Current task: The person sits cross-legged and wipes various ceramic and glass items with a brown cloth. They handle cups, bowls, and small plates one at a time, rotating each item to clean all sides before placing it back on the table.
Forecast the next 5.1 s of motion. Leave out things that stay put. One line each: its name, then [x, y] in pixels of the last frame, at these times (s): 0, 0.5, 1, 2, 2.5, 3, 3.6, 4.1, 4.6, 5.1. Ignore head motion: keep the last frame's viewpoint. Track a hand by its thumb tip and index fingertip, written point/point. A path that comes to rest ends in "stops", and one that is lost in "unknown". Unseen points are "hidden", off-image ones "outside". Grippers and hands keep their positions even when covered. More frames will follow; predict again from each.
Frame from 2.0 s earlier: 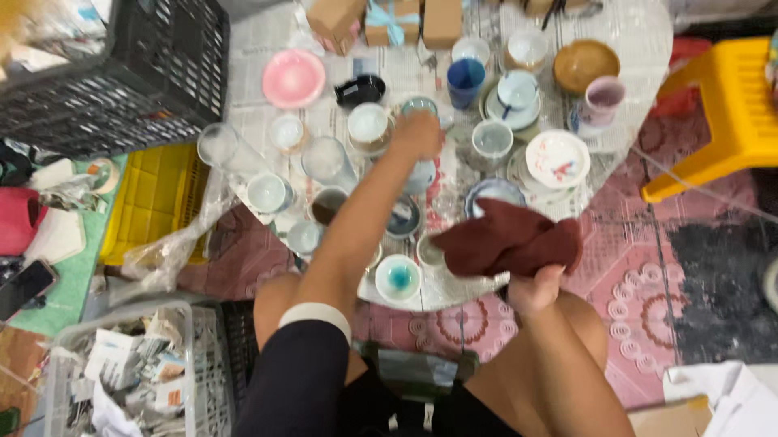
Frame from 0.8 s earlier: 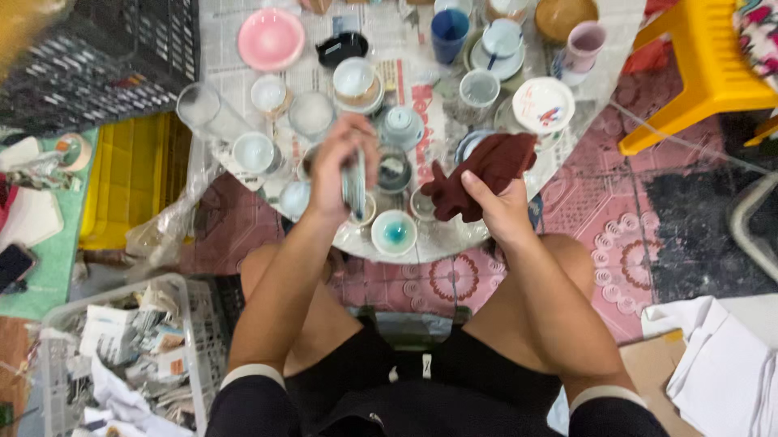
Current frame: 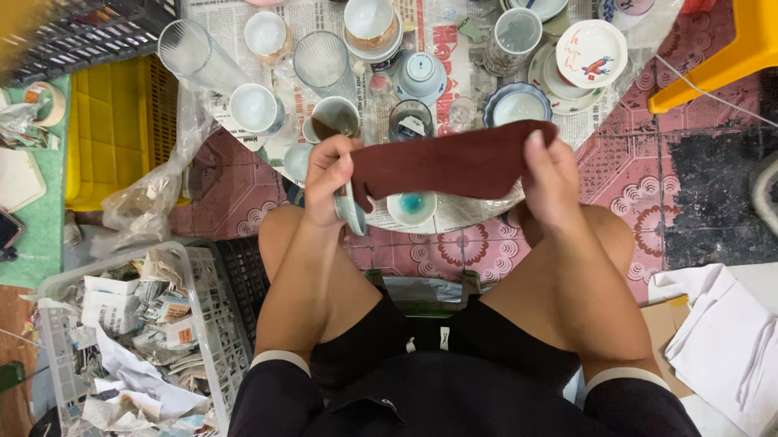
brown cloth: [450, 165] [534, 172] [384, 219] [428, 184] [424, 182] [448, 179] [432, 184] [443, 179] [442, 174] [422, 167]
small blue-green saucer: [350, 206] [409, 216] hidden hidden hidden hidden hidden hidden hidden hidden
left hand: [351, 160]/[352, 175] [413, 164]/[415, 132] [411, 167]/[418, 141] [368, 155]/[408, 150] [387, 156]/[403, 158] [405, 150]/[399, 130] [403, 165]/[406, 175] [416, 175]/[418, 172] [417, 194]/[413, 156] [399, 151]/[401, 151]
right hand: [539, 135]/[517, 134] [585, 140]/[554, 133] [401, 244]/[383, 208] [478, 184]/[467, 171] [457, 198]/[450, 173] [499, 164]/[477, 149] [503, 137]/[529, 81] [495, 131]/[510, 85] [451, 206]/[472, 179] [444, 186]/[437, 158]

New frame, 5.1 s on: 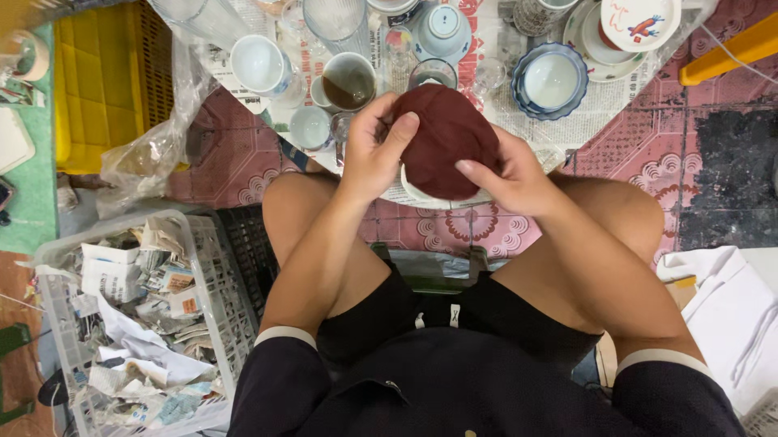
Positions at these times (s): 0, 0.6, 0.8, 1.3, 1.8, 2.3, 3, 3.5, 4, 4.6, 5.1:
brown cloth: [444, 141] [462, 137] [433, 112] [457, 157] [439, 140] [461, 118] [461, 147] [452, 149] [449, 157] [458, 148] [448, 162]
left hand: [420, 122]/[421, 122] [421, 130]/[424, 103] [380, 107]/[390, 79] [439, 184]/[405, 158] [400, 122]/[383, 135] [410, 107]/[400, 109] [434, 155]/[421, 128] [422, 138]/[428, 127] [440, 151]/[438, 138] [435, 146]/[440, 127] [429, 140]/[440, 124]
right hand: [467, 163]/[459, 131] [495, 152]/[501, 126] [486, 135]/[523, 92] [476, 187]/[497, 155] [472, 160]/[486, 133] [483, 156]/[493, 145] [483, 163]/[505, 145] [479, 165]/[509, 130] [468, 171]/[491, 155] [474, 165]/[489, 148] [469, 165]/[472, 144]

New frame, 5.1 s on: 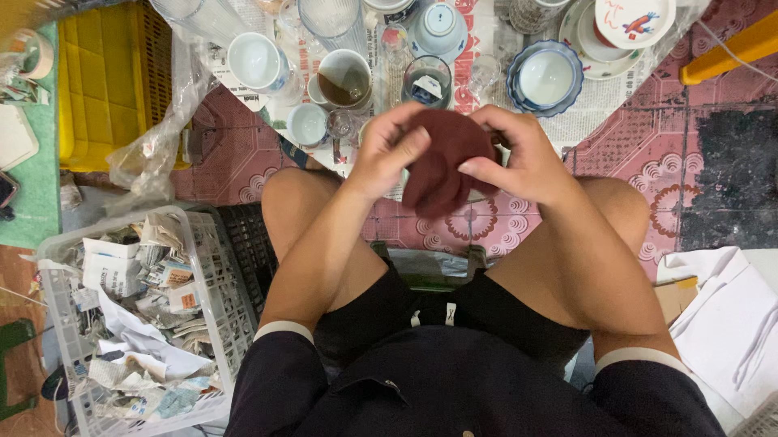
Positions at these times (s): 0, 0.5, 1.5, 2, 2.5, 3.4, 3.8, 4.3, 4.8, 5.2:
brown cloth: [446, 158] [457, 164] [449, 183] [448, 140] [455, 143] [445, 130] [446, 113] [455, 137] [462, 132] [463, 166]
left hand: [427, 136]/[439, 120] [432, 141]/[427, 136] [439, 156]/[437, 155] [427, 143]/[432, 116] [425, 121]/[439, 116] [426, 147]/[433, 122] [401, 130]/[415, 110] [435, 163]/[433, 123] [434, 154]/[431, 125] [442, 145]/[443, 139]
right hand: [467, 162]/[471, 140] [458, 173]/[484, 150] [462, 188]/[481, 172] [463, 158]/[479, 136] [507, 112]/[486, 108] [474, 151]/[476, 125] [519, 106]/[552, 82] [480, 166]/[484, 123] [484, 160]/[480, 122] [479, 151]/[474, 135]

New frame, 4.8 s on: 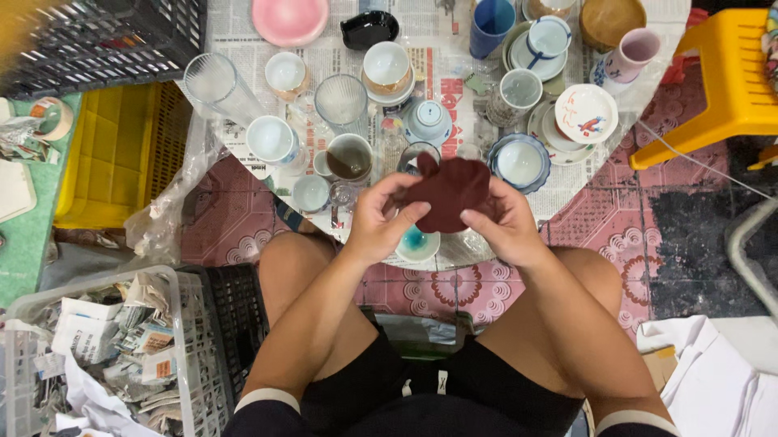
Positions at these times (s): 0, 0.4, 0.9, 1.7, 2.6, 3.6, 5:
brown cloth: [447, 192] [449, 221] [448, 212] [445, 227] [453, 216] [460, 218] [426, 207]
left hand: [425, 209]/[421, 185] [430, 203]/[431, 198] [434, 223]/[429, 202] [424, 204]/[416, 212] [445, 216]/[431, 203] [456, 224]/[432, 210] [416, 200]/[388, 201]
right hand: [467, 215]/[462, 184] [463, 208]/[458, 195] [460, 215]/[464, 204] [463, 199]/[451, 201] [472, 187]/[464, 192] [483, 181]/[476, 198] [461, 222]/[462, 205]

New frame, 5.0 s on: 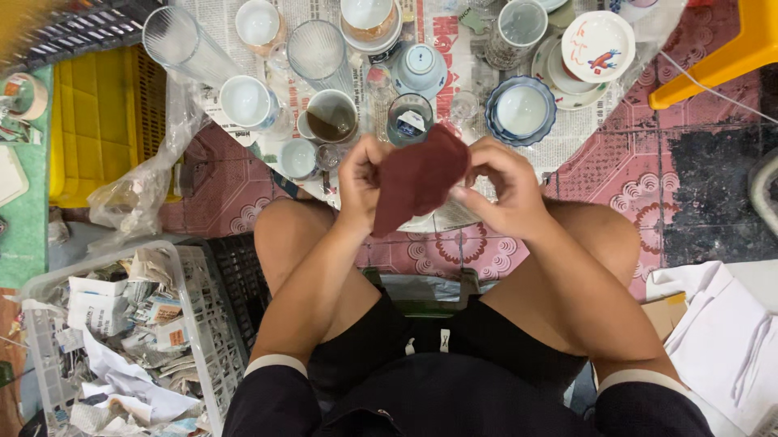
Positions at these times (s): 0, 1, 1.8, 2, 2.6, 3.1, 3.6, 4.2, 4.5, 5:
brown cloth: [421, 177] [397, 197] [397, 189] [383, 177] [368, 169] [367, 129] [491, 179] [445, 175] [385, 173] [407, 177]
light blue footed bowl with floral pattern: [419, 68] [419, 68] [419, 68] [414, 81] [444, 42] [461, 154] [528, 179] [497, 167] [538, 174] [493, 216]
left hand: [409, 170]/[380, 172] [409, 158]/[408, 164] [392, 142]/[413, 140] [375, 135]/[401, 129] [326, 128]/[368, 107] [366, 167]/[378, 127] [488, 185]/[502, 163] [435, 190]/[450, 151] [346, 163]/[364, 124] [407, 151]/[399, 145]
right hand: [458, 192]/[459, 173] [521, 138]/[530, 130] [433, 88]/[436, 58] [417, 100]/[420, 52] [452, 46]/[464, 8] [516, 124]/[461, 118] [516, 195]/[532, 147] [523, 156]/[503, 128] [551, 127]/[504, 113] [503, 154]/[463, 148]

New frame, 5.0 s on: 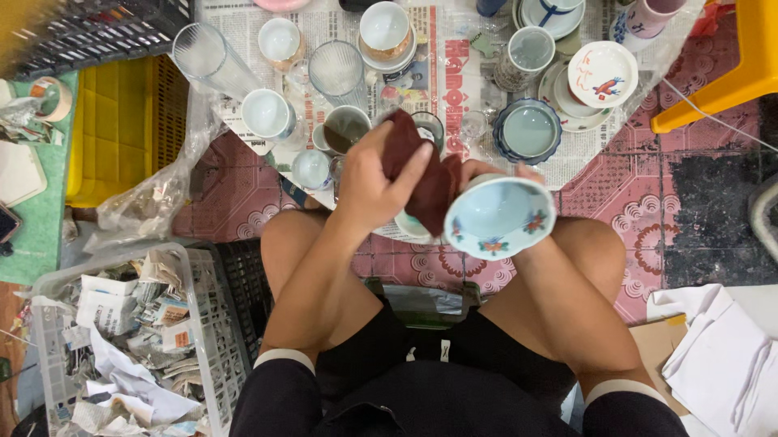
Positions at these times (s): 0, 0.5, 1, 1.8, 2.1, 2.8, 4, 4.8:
brown cloth: [419, 174] [462, 187] [419, 164] [494, 163] [473, 159] [492, 176] [496, 149] [500, 145]
light blue footed bowl with floral pattern: [500, 216] [534, 204] [494, 153] [501, 199] [517, 187] [530, 185] [534, 177] [507, 186]
left hand: [422, 148]/[414, 142] [443, 168]/[433, 181] [437, 181]/[459, 142] [497, 206]/[511, 189] [501, 209]/[511, 195] [508, 193]/[526, 163] [510, 220]/[493, 146] [517, 221]/[512, 141]
right hand: [512, 157]/[474, 150] [535, 147]/[490, 140] [521, 126]/[479, 117] [505, 221]/[521, 162] [546, 173]/[508, 143] [518, 209]/[550, 162] [551, 195]/[532, 142] [525, 152]/[506, 134]

